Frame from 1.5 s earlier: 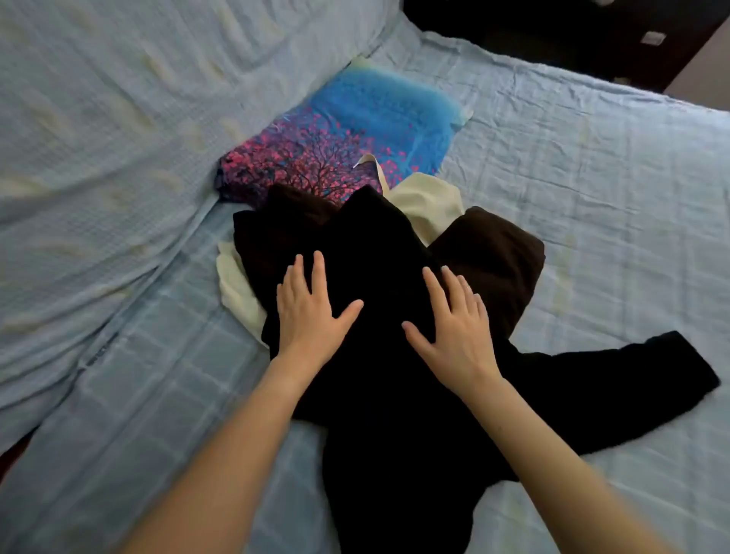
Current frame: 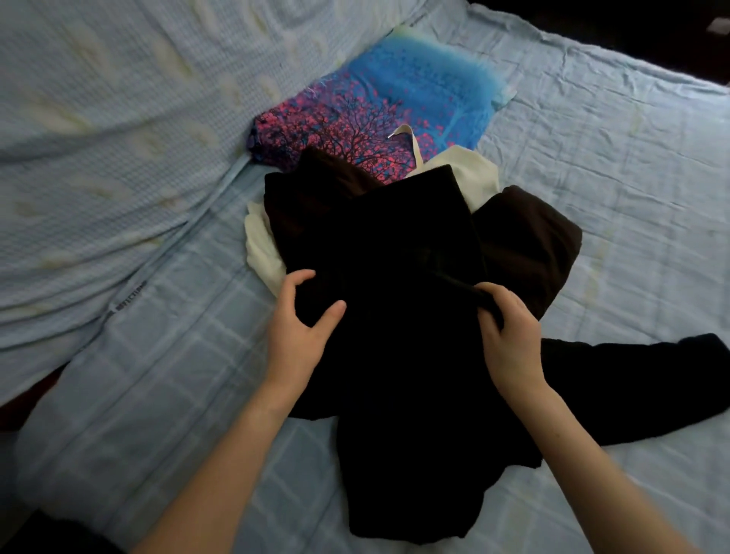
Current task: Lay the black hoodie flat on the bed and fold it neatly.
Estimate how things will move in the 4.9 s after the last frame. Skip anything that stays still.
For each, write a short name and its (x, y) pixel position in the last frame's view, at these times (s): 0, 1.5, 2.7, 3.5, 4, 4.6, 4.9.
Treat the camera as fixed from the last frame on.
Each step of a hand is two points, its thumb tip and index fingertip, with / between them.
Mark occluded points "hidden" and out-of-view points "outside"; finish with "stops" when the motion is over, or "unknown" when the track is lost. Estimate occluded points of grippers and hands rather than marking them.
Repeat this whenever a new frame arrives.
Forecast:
black hoodie with white lettering: (411, 348) hidden outside outside outside outside outside

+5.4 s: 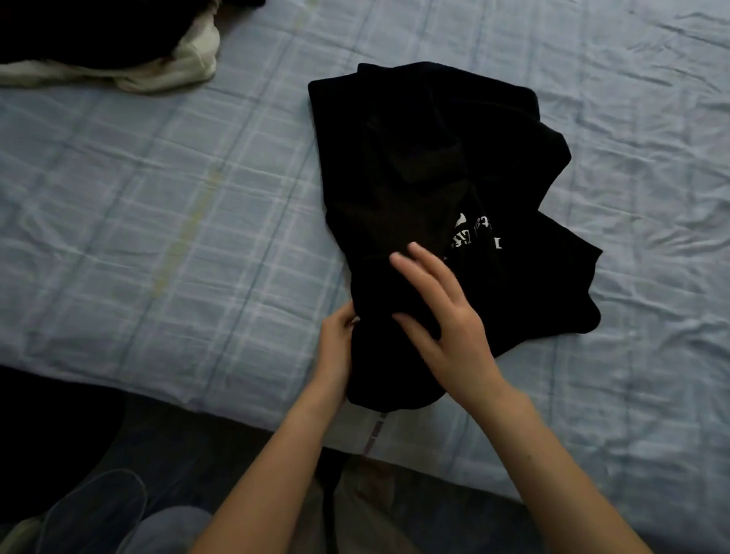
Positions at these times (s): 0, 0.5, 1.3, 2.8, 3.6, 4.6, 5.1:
black hoodie with white lettering: (445, 228) (436, 216) (440, 170) (406, 212) (406, 229) (413, 225) (428, 121)
left hand: (369, 307)/(393, 308) (288, 284)/(281, 268) (290, 254)/(279, 206) (137, 315)/(141, 269) (346, 147)/(323, 128) (339, 112)/(347, 91) outside
right hand: (400, 312)/(398, 255) (347, 289)/(352, 261) (365, 112)/(387, 52) (240, 340)/(242, 300) (465, 180)/(475, 142) (480, 154)/(494, 131) outside

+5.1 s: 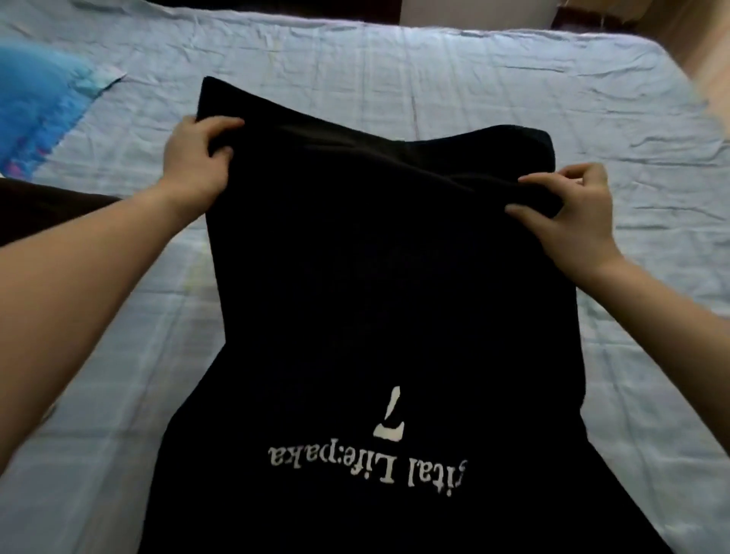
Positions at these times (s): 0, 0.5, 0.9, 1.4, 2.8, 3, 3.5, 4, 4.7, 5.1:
black hoodie with white lettering: (394, 348) (376, 357) (376, 357) (376, 357) (376, 357) (376, 357) (335, 372) (365, 408) (401, 409) (517, 451)
left hand: (230, 152)/(237, 120) (364, 330)/(360, 295) (344, 479)/(334, 423) outside outside outside outside/(649, 542) outside/(608, 535) outside outside
right hand: (511, 206)/(524, 180) (413, 355)/(413, 318) (392, 477)/(396, 418) outside outside outside outside outside outside outside

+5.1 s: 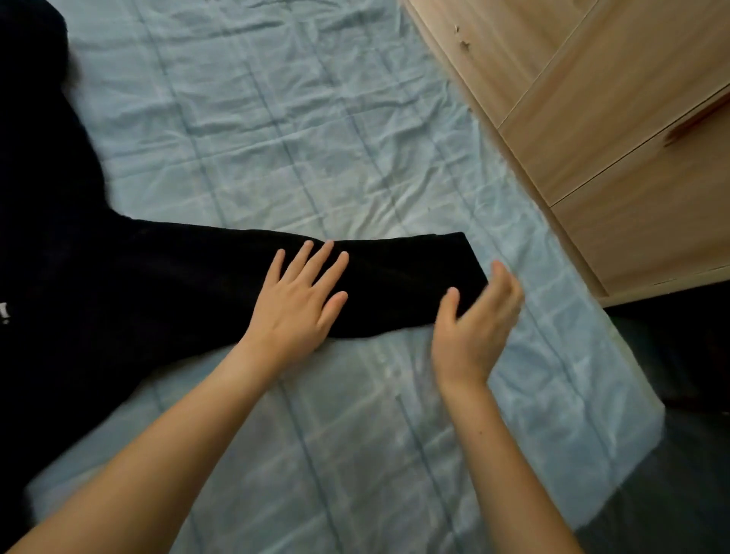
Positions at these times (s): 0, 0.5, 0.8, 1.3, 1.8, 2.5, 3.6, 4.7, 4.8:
black hoodie with white lettering: (74, 291) outside outside outside outside (10, 305) (36, 278) outside outside
left hand: (343, 291)/(342, 255) (290, 298)/(292, 265) outside outside outside outside outside outside unknown
right hand: (451, 286)/(486, 264) (347, 294)/(356, 261) (76, 399)/(76, 350) outside outside outside outside outside outside

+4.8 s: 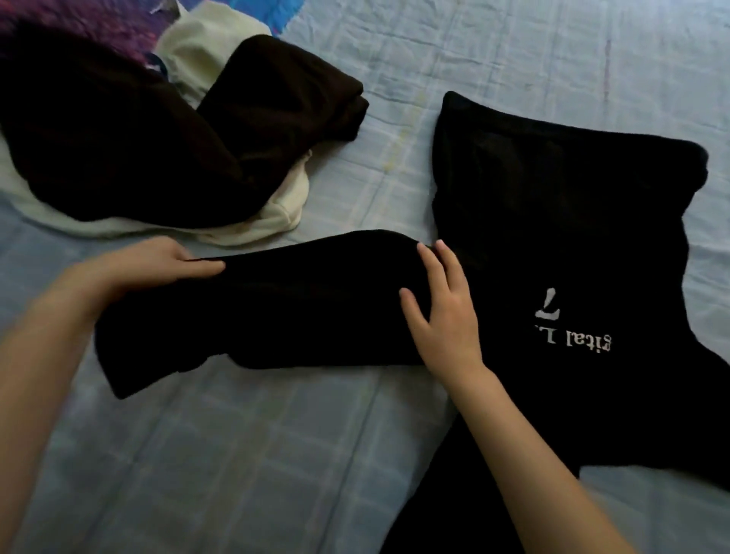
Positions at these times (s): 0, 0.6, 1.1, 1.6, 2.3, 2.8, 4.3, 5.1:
black hoodie with white lettering: (547, 314) (527, 316) (527, 316) (527, 316) (527, 316) (553, 361) (529, 266) (538, 300)
left hand: (227, 269)/(180, 295) (411, 318)/(412, 280) (336, 380)/(353, 340) (410, 350)/(408, 310) (449, 527)/(436, 452) (466, 532)/(470, 471) (517, 270)/(520, 242) (452, 377)/(472, 345)
right hand: (403, 291)/(421, 248) (451, 336)/(466, 299) (363, 364)/(380, 325) (463, 366)/(481, 340) outside/(568, 536) outside (538, 283)/(549, 255) (557, 404)/(549, 364)

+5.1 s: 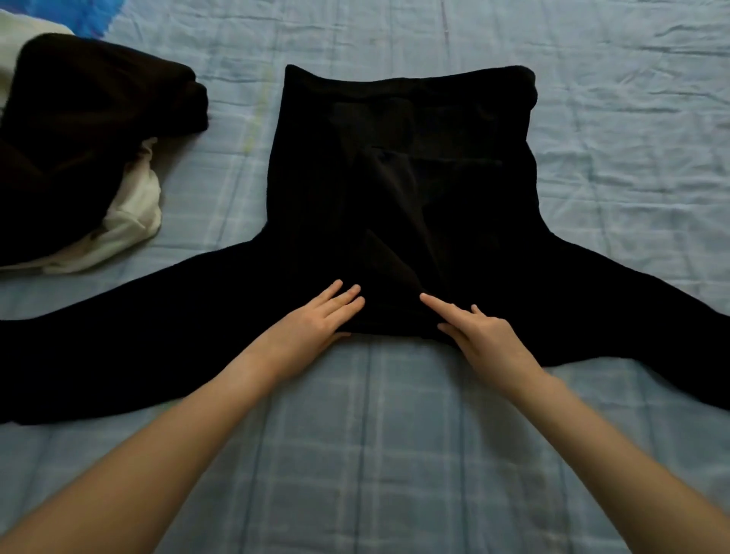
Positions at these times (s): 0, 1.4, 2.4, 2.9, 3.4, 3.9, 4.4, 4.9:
black hoodie with white lettering: (399, 234) (401, 375) (223, 405) (200, 427) (221, 452) (404, 409) (421, 392) (411, 374)
left hand: (343, 332)/(355, 296) (342, 399)/(351, 357) outside outside (68, 441)/(41, 355) (372, 466)/(374, 409) (404, 462)/(397, 407) (398, 461)/(393, 411)
right hand: (441, 326)/(425, 292) (361, 395)/(372, 348) (93, 415)/(123, 362) (40, 441)/(44, 393) (31, 370)/(46, 329) (557, 397)/(555, 370) (593, 374)/(606, 350) (489, 416)/(497, 369)

